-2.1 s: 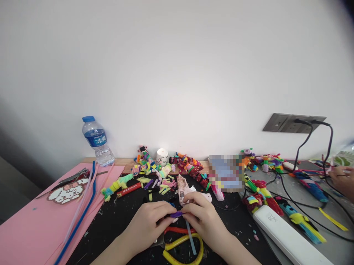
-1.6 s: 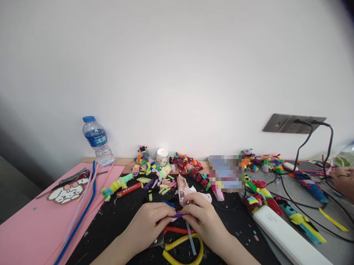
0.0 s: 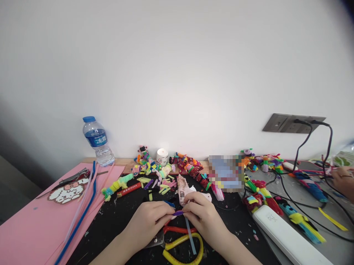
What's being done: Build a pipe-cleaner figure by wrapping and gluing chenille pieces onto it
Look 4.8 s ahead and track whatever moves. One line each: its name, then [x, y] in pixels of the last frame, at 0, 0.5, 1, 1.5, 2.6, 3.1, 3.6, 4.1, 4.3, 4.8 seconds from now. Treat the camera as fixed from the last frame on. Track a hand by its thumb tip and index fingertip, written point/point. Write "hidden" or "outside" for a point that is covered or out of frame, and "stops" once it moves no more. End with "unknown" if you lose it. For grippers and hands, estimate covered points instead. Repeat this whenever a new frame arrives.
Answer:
short purple pipe-cleaner piece: [178, 213] [178, 214] [178, 218] [178, 214] [178, 205] [177, 209] [171, 194] [168, 206] stops
left hand: [174, 214]/[178, 216] [174, 216]/[178, 217] [173, 218]/[179, 222] [173, 215]/[175, 220] [169, 207]/[175, 212] [169, 208]/[176, 209] [160, 197]/[167, 197] [162, 202]/[169, 206] [158, 203]/[170, 205] [161, 203]/[166, 207]
right hand: [186, 210]/[182, 214] [185, 211]/[182, 215] [183, 215]/[179, 218] [186, 212]/[183, 216] [188, 207]/[181, 200] [188, 208]/[185, 213] [190, 203]/[186, 199] [194, 199]/[188, 200] stops

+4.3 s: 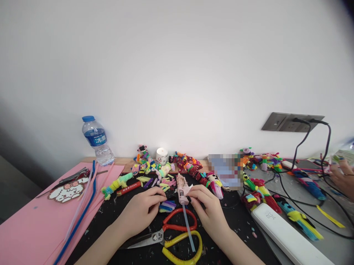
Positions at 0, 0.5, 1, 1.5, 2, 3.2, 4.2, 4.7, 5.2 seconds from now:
short purple pipe-cleaner piece: [168, 205] [167, 206] [167, 206] [167, 206] [168, 207] [167, 206] [172, 206] [167, 205] [147, 185]
left hand: [157, 201]/[169, 203] [161, 201]/[166, 205] [154, 188]/[156, 188] [160, 198]/[166, 196] [164, 205]/[172, 203] [163, 201]/[170, 196] [168, 207]/[173, 210] [162, 199]/[165, 204] [148, 186]/[152, 181]
right hand: [193, 197]/[187, 199] [194, 196]/[188, 200] [195, 196]/[188, 200] [194, 197]/[187, 203] [193, 197]/[187, 204] [190, 201]/[184, 201] [180, 207]/[173, 206] [180, 211]/[170, 205] [178, 214]/[167, 208]

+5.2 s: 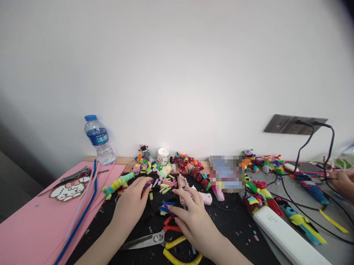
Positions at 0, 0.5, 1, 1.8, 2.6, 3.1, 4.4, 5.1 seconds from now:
folded purple pipe-cleaner piece: [168, 209] [170, 210] [169, 210] [169, 210] [170, 209] [170, 208] [176, 208] [181, 210]
left hand: [149, 186]/[154, 182] [145, 186]/[151, 182] [148, 182]/[152, 178] [162, 201]/[174, 192] [162, 203]/[173, 194] [163, 196]/[169, 193] [173, 208]/[174, 200] [175, 209]/[177, 215]
right hand: [179, 216]/[169, 209] [180, 208]/[173, 209] [177, 210]/[175, 210] [180, 217]/[170, 208] [184, 212]/[174, 206] [185, 208]/[178, 208] [186, 207]/[179, 211] [190, 203]/[186, 207]

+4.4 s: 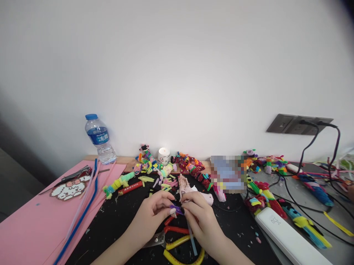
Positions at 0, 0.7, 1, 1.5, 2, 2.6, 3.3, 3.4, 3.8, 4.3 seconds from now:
pink hot glue gun: [186, 188] [186, 188] [186, 188] [186, 188] [186, 188] [187, 194] [189, 198] stops
folded purple pipe-cleaner piece: [176, 209] [181, 210] [182, 211] [180, 208] [181, 211] [171, 189] [166, 188] stops
left hand: [173, 209]/[175, 201] [175, 210]/[177, 216] [176, 210]/[179, 219] [172, 205]/[176, 208] [175, 211]/[178, 223] [165, 195]/[168, 201] [162, 194]/[165, 200] stops
right hand: [187, 208]/[179, 212] [191, 203]/[187, 208] [191, 204]/[186, 208] [192, 203]/[188, 207] [190, 204]/[185, 209] [200, 202]/[193, 187] [189, 203]/[189, 203] [189, 204]/[190, 205] [189, 205]/[191, 208] [189, 203]/[193, 207]

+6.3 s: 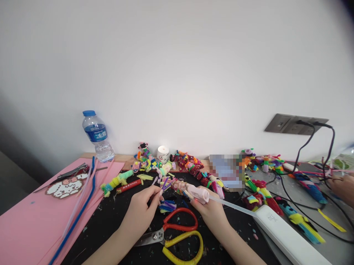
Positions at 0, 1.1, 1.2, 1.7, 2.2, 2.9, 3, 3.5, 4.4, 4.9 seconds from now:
pink hot glue gun: [193, 192] [187, 190] [187, 190] [187, 186] stops
folded purple pipe-cleaner piece: [165, 185] [172, 192] [173, 194] [177, 202] [179, 206] stops
left hand: [160, 193]/[163, 199] [167, 197]/[167, 205] [169, 199]/[169, 208] [171, 204]/[171, 212] [174, 208]/[172, 216] [175, 211]/[172, 218] [175, 211]/[172, 218] [176, 212]/[173, 220] [174, 213]/[179, 211] [173, 210]/[179, 212]
right hand: [193, 197]/[195, 201] [202, 200]/[194, 182] [198, 198]/[193, 181] [193, 215]/[182, 190] [186, 209]/[180, 202] [186, 209]/[177, 204] stops

